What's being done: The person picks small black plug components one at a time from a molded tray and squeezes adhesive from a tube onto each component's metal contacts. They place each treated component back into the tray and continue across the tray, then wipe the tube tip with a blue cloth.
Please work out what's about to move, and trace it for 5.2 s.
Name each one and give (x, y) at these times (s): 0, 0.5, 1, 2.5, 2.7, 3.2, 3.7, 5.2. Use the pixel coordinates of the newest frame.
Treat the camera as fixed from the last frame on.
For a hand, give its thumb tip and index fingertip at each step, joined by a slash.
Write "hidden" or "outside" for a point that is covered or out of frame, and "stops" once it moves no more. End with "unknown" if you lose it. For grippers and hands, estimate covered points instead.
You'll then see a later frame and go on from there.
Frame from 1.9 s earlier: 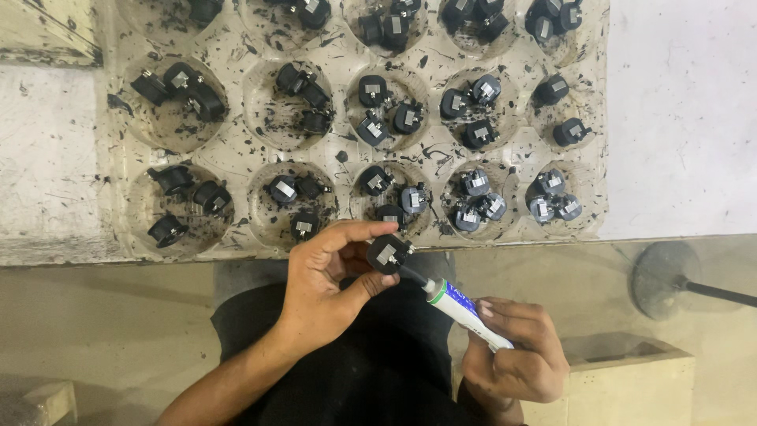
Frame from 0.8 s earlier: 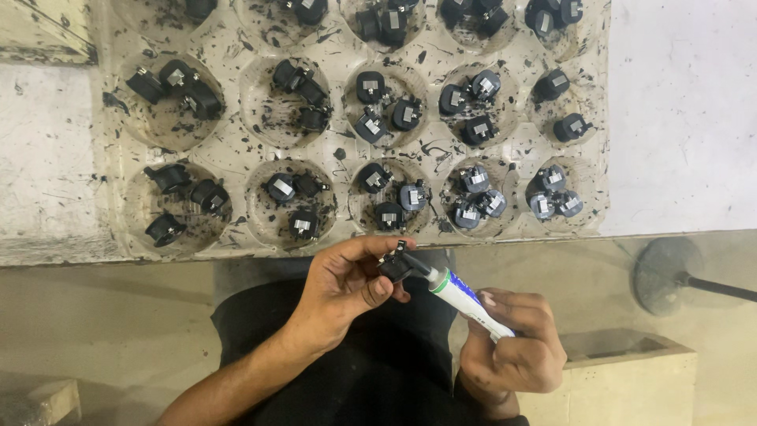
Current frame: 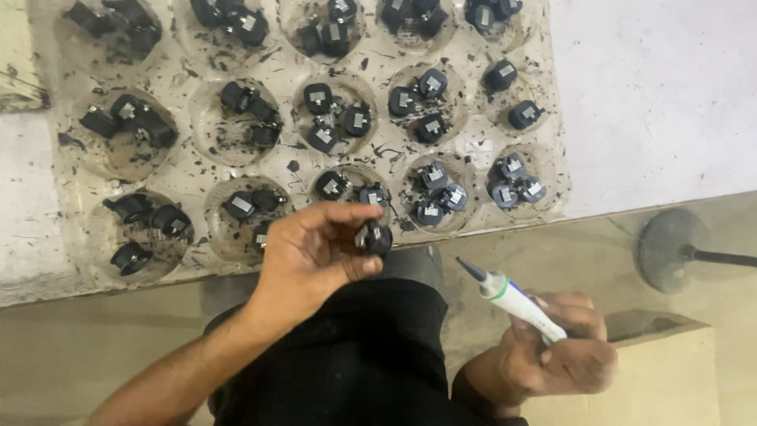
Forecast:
white and blue adhesive tube: (516, 302) (541, 313) (559, 307) (436, 295) (428, 297) (416, 295) (418, 293) (430, 284)
small black plug component: (374, 239) (500, 96) (493, 110) stops
small black plug component: (499, 76) (499, 76) (506, 75) (349, 263) (339, 263) (330, 255) (334, 252) (365, 262)
left hand: (377, 263)/(376, 211) (503, 114)/(489, 85) (506, 123)/(478, 78) (361, 277)/(353, 243) (351, 277)/(338, 233) (337, 276)/(333, 228) (341, 275)/(337, 226) (364, 285)/(370, 242)
right hand: (531, 310)/(563, 341) (553, 321)/(576, 357) (567, 318)/(579, 349) (451, 298)/(481, 326) (437, 298)/(468, 327) (433, 296)/(454, 327) (434, 291)/(458, 329) (443, 281)/(467, 325)

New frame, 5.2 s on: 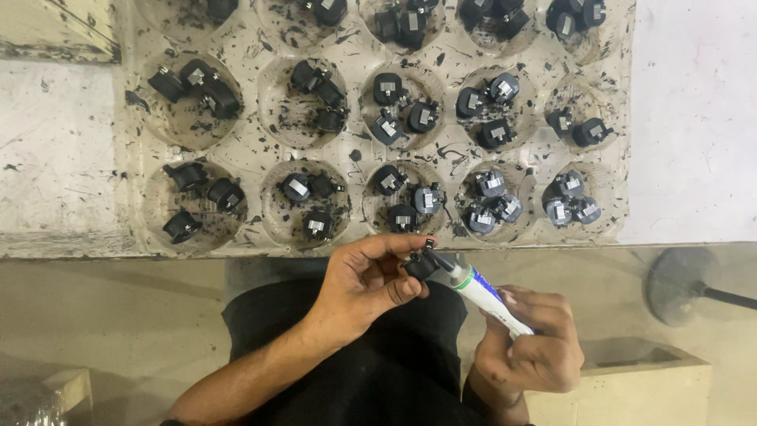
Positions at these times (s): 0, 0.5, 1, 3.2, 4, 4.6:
white and blue adhesive tube: (484, 295) (485, 298) (550, 326) (598, 326) (477, 313) (462, 309)
small black plug component: (420, 264) (420, 261) (438, 255) (583, 94) stops
small black plug component: (593, 14) (593, 14) (593, 14) (613, 59) (390, 267) (385, 258)
left hand: (418, 287)/(426, 244) (417, 281)/(427, 242) (443, 276)/(449, 225) (595, 92)/(618, 70) (394, 281)/(395, 241) (385, 279)/(390, 231)
right hand: (498, 294)/(520, 342) (490, 295)/(521, 344) (558, 325)/(593, 356) (603, 332)/(618, 361) (496, 316)/(530, 352) (485, 311)/(512, 351)

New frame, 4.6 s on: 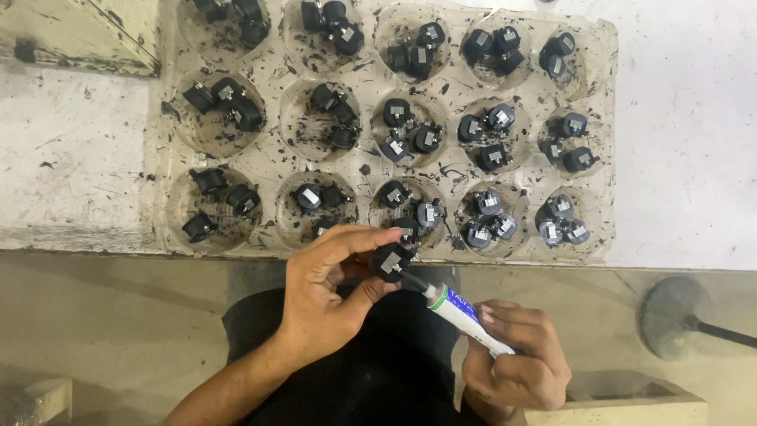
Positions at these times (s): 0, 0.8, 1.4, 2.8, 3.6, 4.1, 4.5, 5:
white and blue adhesive tube: (460, 314) (458, 313) (469, 314) (553, 318) (555, 312) (551, 305) (567, 312) (493, 310)
small black plug component: (390, 262) (382, 257) (404, 277) (423, 217) (584, 79) (579, 82) stops
small black plug component: (552, 64) (552, 64) (552, 64) (552, 64) hidden hidden (591, 98) (392, 269)
left hand: (389, 282)/(397, 236) (387, 278)/(388, 232) (403, 297)/(409, 249) (417, 240)/(419, 193) (563, 76)/(586, 61) (558, 47)/(564, 45) (573, 112)/(593, 84) (404, 290)/(388, 242)
right hand: (481, 317)/(505, 354) (476, 316)/(503, 354) (487, 313)/(511, 357) (566, 326)/(587, 360) (562, 319)/(584, 356) (557, 311)/(576, 349) (572, 324)/(591, 357) (492, 321)/(530, 342)

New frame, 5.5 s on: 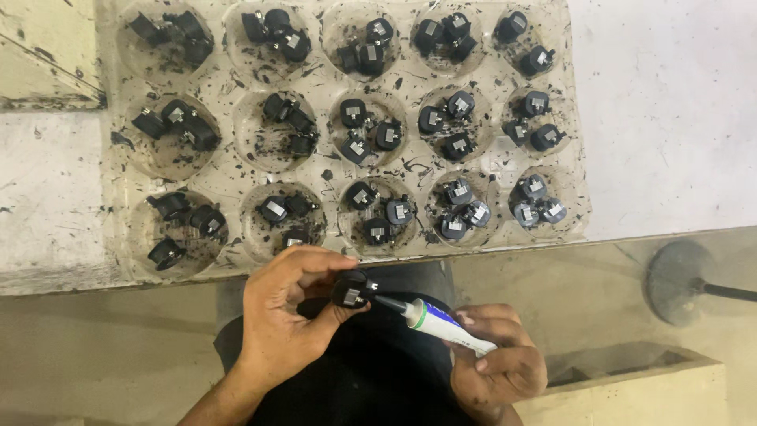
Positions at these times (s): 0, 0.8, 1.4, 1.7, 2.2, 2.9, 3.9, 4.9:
white and blue adhesive tube: (441, 324) (426, 315) (428, 314) (430, 314) (427, 312) (438, 306) (518, 302) (533, 291)
small black plug component: (350, 290) (343, 271) (349, 269) (351, 268) (355, 264) (373, 281) (386, 233) (480, 109)
left hand: (361, 301)/(350, 261) (356, 287)/(350, 248) (363, 290)/(355, 247) (362, 288)/(355, 246) (368, 288)/(357, 243) (370, 301)/(376, 261) (390, 255)/(389, 208) (517, 74)/(497, 39)
right hand: (451, 327)/(487, 356) (442, 317)/(465, 352) (448, 315)/(473, 355) (449, 316)/(473, 356) (449, 313)/(471, 353) (456, 306)/(480, 346) (523, 308)/(546, 344) (544, 298)/(563, 330)

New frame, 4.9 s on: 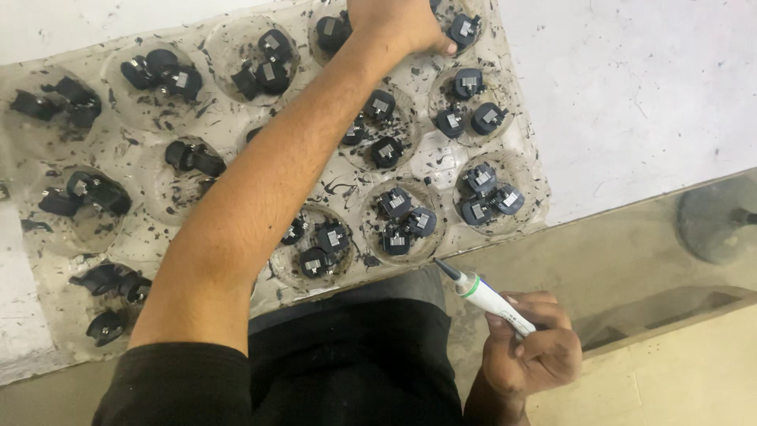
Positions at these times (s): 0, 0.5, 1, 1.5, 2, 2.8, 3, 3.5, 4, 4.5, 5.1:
white and blue adhesive tube: (488, 301) (489, 293) (516, 301) (404, 328) (378, 355) (350, 335) (348, 337) (349, 338) (369, 347) (359, 343) (360, 343)
small black plug component: (393, 110) (433, 37) stops
small black plug component: hidden hidden hidden (293, 289) (248, 344) (247, 319) (245, 319) (243, 319) (269, 343) (269, 341) (254, 349)
right hand: (500, 308)/(525, 342) (499, 303)/(523, 335) (512, 309)/(538, 337) (418, 333)/(454, 360) (391, 349)/(419, 384) (365, 330)/(390, 366) (364, 332)/(388, 367) (363, 335)/(389, 372) (385, 352)/(407, 384) (377, 340)/(397, 378) (376, 345)/(404, 380)

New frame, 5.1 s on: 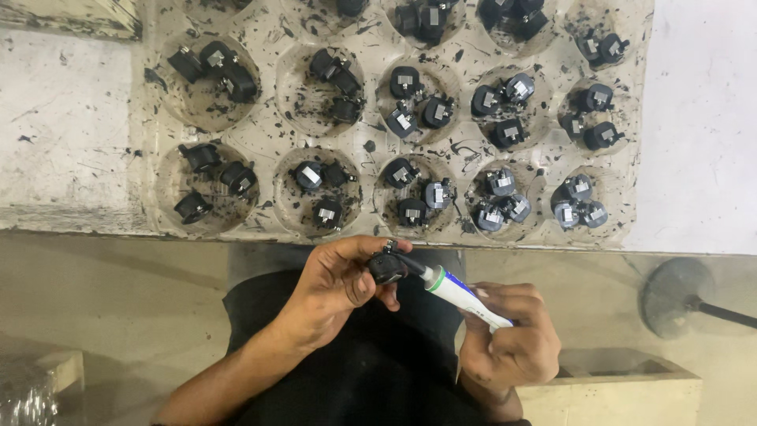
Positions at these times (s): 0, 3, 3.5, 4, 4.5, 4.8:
white and blue adhesive tube: (460, 295) (540, 296) (477, 282) (445, 284) stops
small black plug component: (384, 267) hidden (595, 4) stops
small black plug component: (531, 25) hidden (420, 216) (357, 227) (363, 226) (369, 226)
right hand: (476, 300)/(503, 337) (545, 303)/(558, 333) (487, 292)/(521, 314) (459, 292)/(490, 315) (457, 289)/(480, 320) (465, 292)/(485, 326)

